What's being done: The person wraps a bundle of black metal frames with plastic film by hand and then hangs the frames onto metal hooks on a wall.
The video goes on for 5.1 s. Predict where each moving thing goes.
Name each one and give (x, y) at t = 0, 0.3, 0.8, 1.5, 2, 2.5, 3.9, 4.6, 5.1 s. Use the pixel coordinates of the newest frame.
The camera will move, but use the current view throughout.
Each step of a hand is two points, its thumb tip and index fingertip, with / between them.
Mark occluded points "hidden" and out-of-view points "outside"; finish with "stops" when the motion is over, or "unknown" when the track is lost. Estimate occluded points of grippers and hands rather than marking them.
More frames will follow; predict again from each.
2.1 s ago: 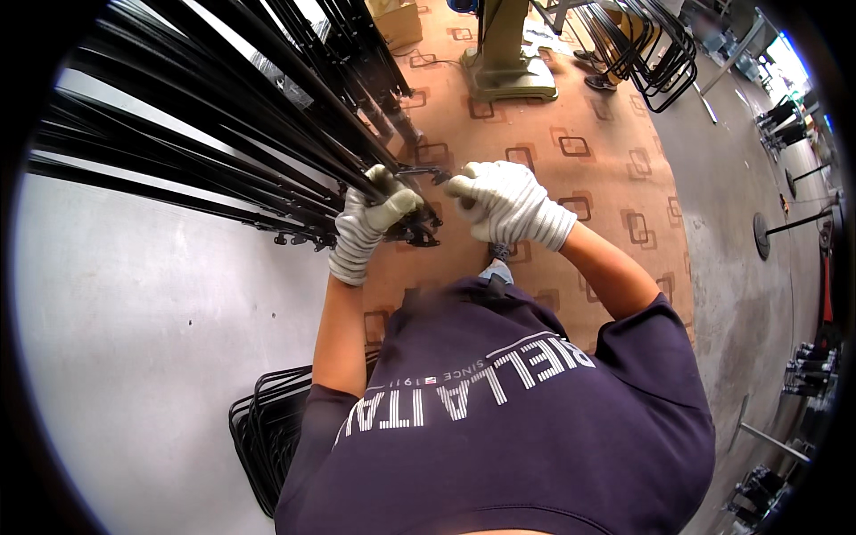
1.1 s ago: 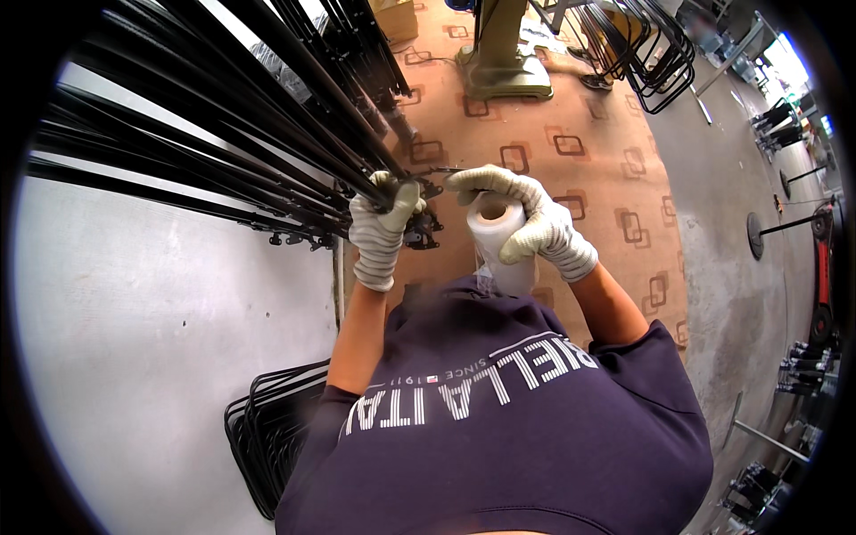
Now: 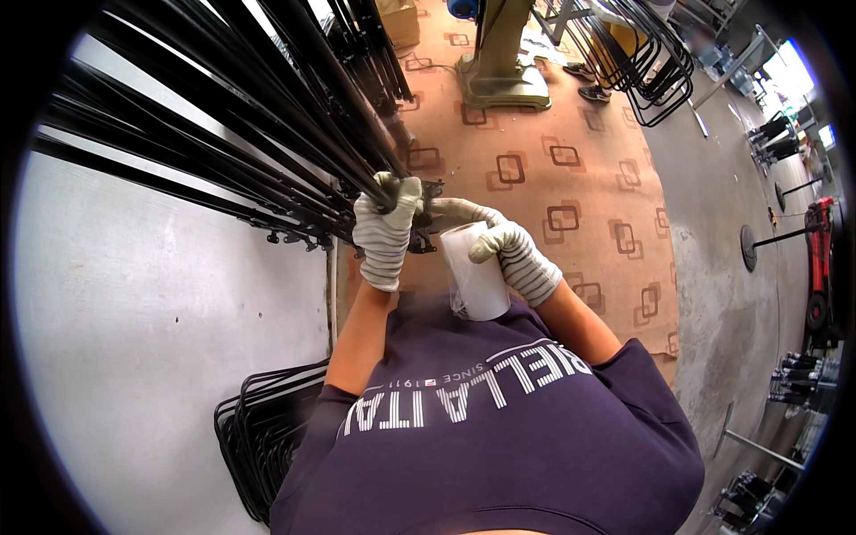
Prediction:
bundle of black metal frames: (247, 114) (243, 106) (243, 100) (252, 107) (271, 104) (265, 97) (252, 91) (286, 59) (287, 50)
roll of clear plastic film: (475, 272) (467, 263) (459, 266) (460, 268) (462, 249) (479, 236) (491, 239) (472, 209) (460, 227)
left hand: (415, 179)/(409, 189) (414, 180)/(409, 189) (412, 189)/(405, 192) (420, 205)/(419, 197) (419, 197)/(419, 191) (419, 190)/(410, 189) (416, 179)/(412, 187) (385, 184)/(374, 162) (385, 187)/(370, 166)
right hand: (484, 254)/(437, 210) (476, 242)/(431, 200) (464, 259)/(424, 207) (436, 209)/(433, 206) (428, 197)/(430, 205) (447, 158)/(424, 177) (442, 183)/(436, 202) (421, 171)/(427, 172) (415, 184)/(404, 180)

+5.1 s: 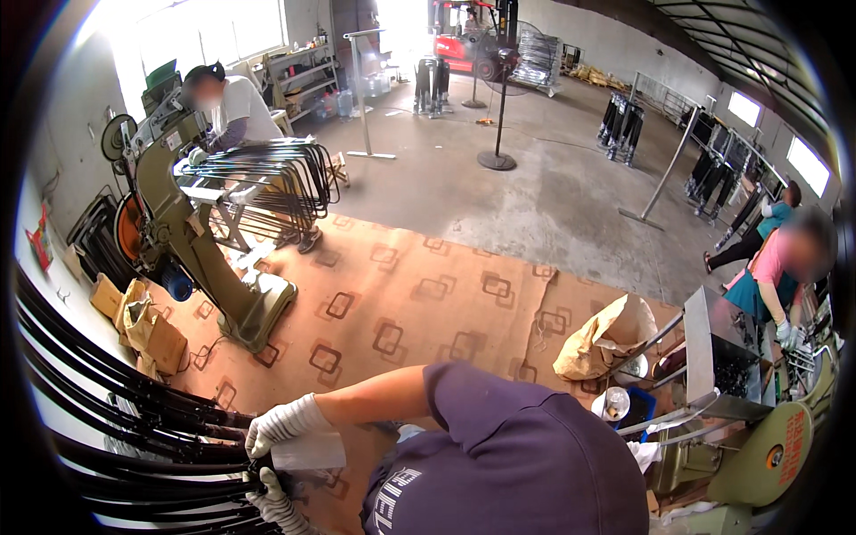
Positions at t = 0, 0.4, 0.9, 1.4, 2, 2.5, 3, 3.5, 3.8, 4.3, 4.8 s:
bundle of black metal frames: (127, 441) (131, 496) (151, 512) (143, 509) (135, 511) outside outside outside (194, 527) (191, 483) (177, 503)
roll of clear plastic film: (308, 451) (324, 451) (323, 449) (326, 449) (304, 429) (292, 426) (295, 435) (285, 436) (299, 434) (309, 426) (219, 477)
left hand: (264, 472)/(244, 469) (280, 467)/(255, 465) (264, 461)/(256, 464) (266, 463)/(257, 468) (250, 467)/(247, 478) (268, 475)/(258, 486) (274, 492)/(269, 502) outside outside outside (189, 531)/(181, 499)
right hand: (258, 460)/(255, 463) (274, 450)/(267, 455) (264, 448)/(264, 451) (274, 447)/(264, 452) (268, 457)/(263, 460) (270, 465)/(268, 465) (265, 477)/(270, 477) (242, 464)/(261, 472) (241, 434)/(260, 454) (307, 420)/(289, 434) (209, 449)/(189, 456)

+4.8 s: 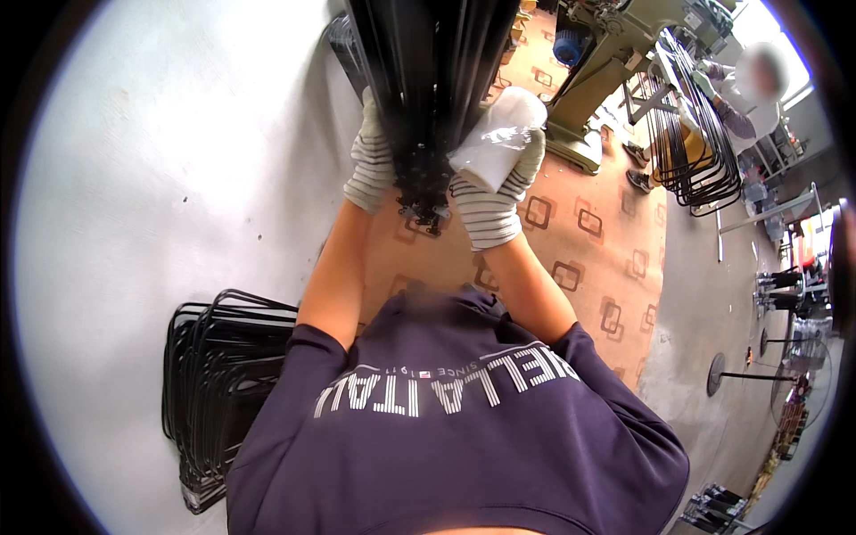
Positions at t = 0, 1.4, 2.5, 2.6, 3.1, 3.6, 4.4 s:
roll of clear plastic film: (498, 139) (575, 189) (498, 256) (488, 259) (494, 275) (514, 269) hidden
left hand: (362, 87)/(401, 78) (516, 234)/(501, 159) (472, 231)/(468, 226) (459, 222)/(454, 226) (433, 209)/(428, 209) (431, 211)/(433, 211) (383, 58)/(384, 52)
right hand: (548, 134)/(508, 98) (599, 201)/(560, 147) (513, 258)/(479, 244) (509, 279)/(474, 266) (550, 276)/(493, 229) (567, 240)/(510, 231) (500, 28)/(466, 28)

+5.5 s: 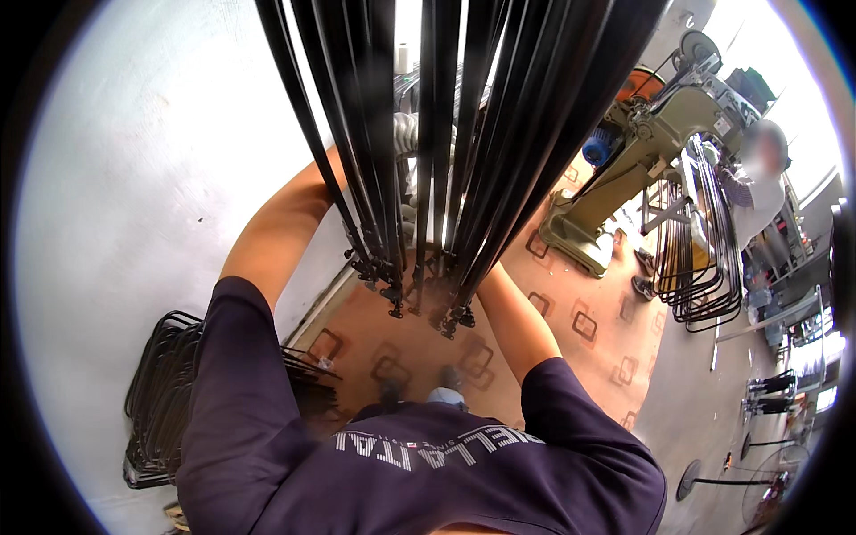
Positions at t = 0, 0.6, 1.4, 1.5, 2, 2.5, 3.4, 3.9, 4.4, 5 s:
bundle of black metal frames: (448, 120) (448, 120) (461, 218) (460, 214) (495, 216) (458, 221) (452, 214) (469, 193) (477, 198) (483, 144)
roll of clear plastic film: hidden (506, 251) (515, 284) (518, 283) (536, 317) (501, 305) (445, 322) (465, 335) (363, 305) (383, 277)
left hand: (383, 173)/(383, 167) (318, 181)/(314, 183) (468, 317)/(442, 323) (483, 317)/(458, 323) (475, 337)/(461, 337) (471, 313)/(453, 317) (452, 359)/(460, 288) (465, 359)/(479, 305) (404, 310)/(367, 262) (408, 313)/(397, 249)
right hand: (464, 193)/(437, 193) (523, 273)/(506, 200) (497, 278)/(547, 264) (507, 277)/(550, 259) (512, 306)/(565, 285) (478, 319)/(497, 275) (498, 329)/(506, 306) (438, 276)/(453, 243) (443, 249)/(449, 239) (423, 318)/(403, 247)

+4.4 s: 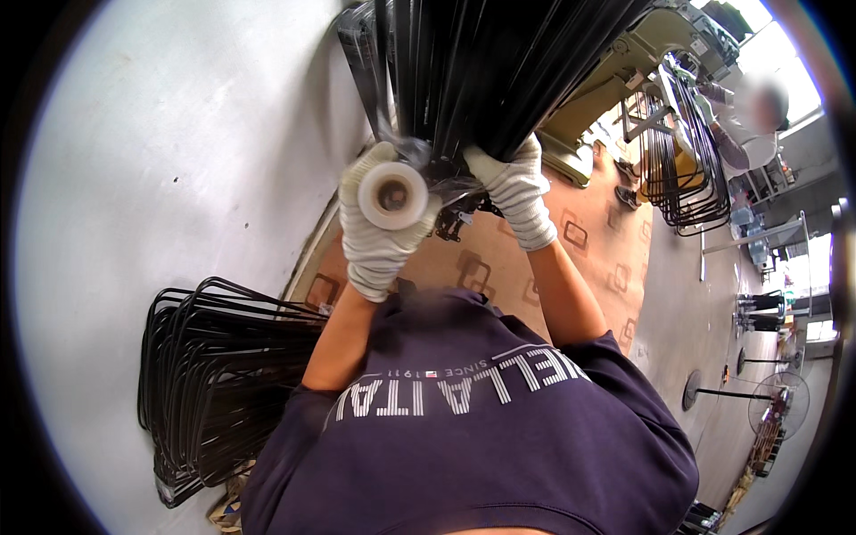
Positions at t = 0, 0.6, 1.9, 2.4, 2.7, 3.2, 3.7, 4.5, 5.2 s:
bundle of black metal frames: (495, 80) (507, 23) (529, 25) (531, 10) outside (543, 9) (524, 26) (402, 48) (434, 37)
roll of clear plastic film: (393, 198) (410, 165) (477, 169) (425, 131) (439, 177) (433, 238) (382, 147) (512, 125) (566, 134)
left hand: (438, 198)/(394, 148) (445, 199)/(420, 135) (519, 192)/(454, 126) (461, 144)/(429, 97) (460, 191)/(445, 130) (494, 244)/(399, 190) (421, 137)/(375, 121) (500, 115)/(484, 90) (556, 166)/(484, 87)
right hand: (465, 134)/(469, 124) (470, 194)/(428, 130) (564, 154)/(474, 92) (516, 123)/(462, 100) (489, 113)/(455, 109) (489, 97)/(457, 108) (524, 98)/(482, 84) (586, 139)/(599, 105) (552, 145)/(561, 119)

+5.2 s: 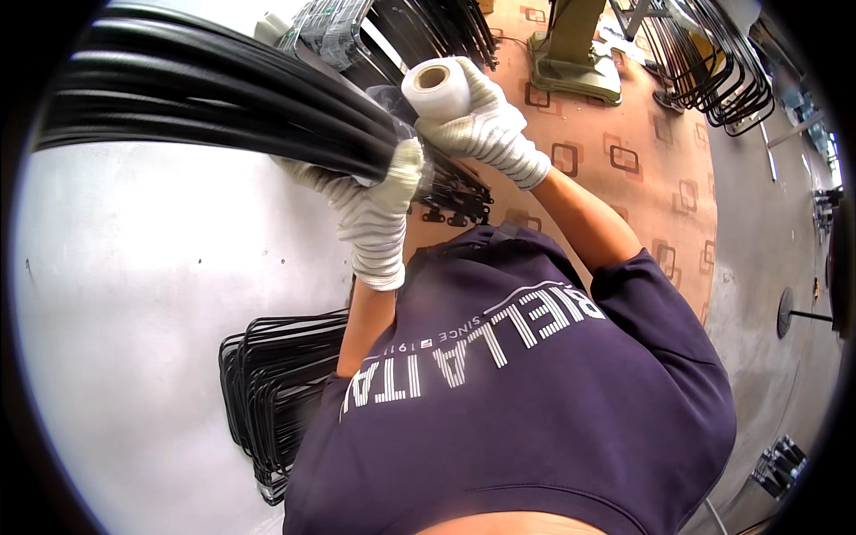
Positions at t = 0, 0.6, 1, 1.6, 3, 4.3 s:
bundle of black metal frames: (254, 100) (260, 102) (249, 144) (252, 136) (369, 93) (325, 165)
roll of clear plastic film: (436, 94) (420, 252) (335, 256) (253, 265) (443, 140) (403, 282)
left hand: (415, 149)/(278, 137) (389, 145)/(331, 117) (295, 283)/(281, 186) (277, 275)/(245, 254) (363, 203)/(357, 164) (440, 280)/(398, 254)
right hand: (416, 121)/(426, 78) (436, 267)/(424, 206) (338, 288)/(332, 224) (255, 218)/(257, 167) (419, 155)/(432, 111) (399, 232)/(348, 169)

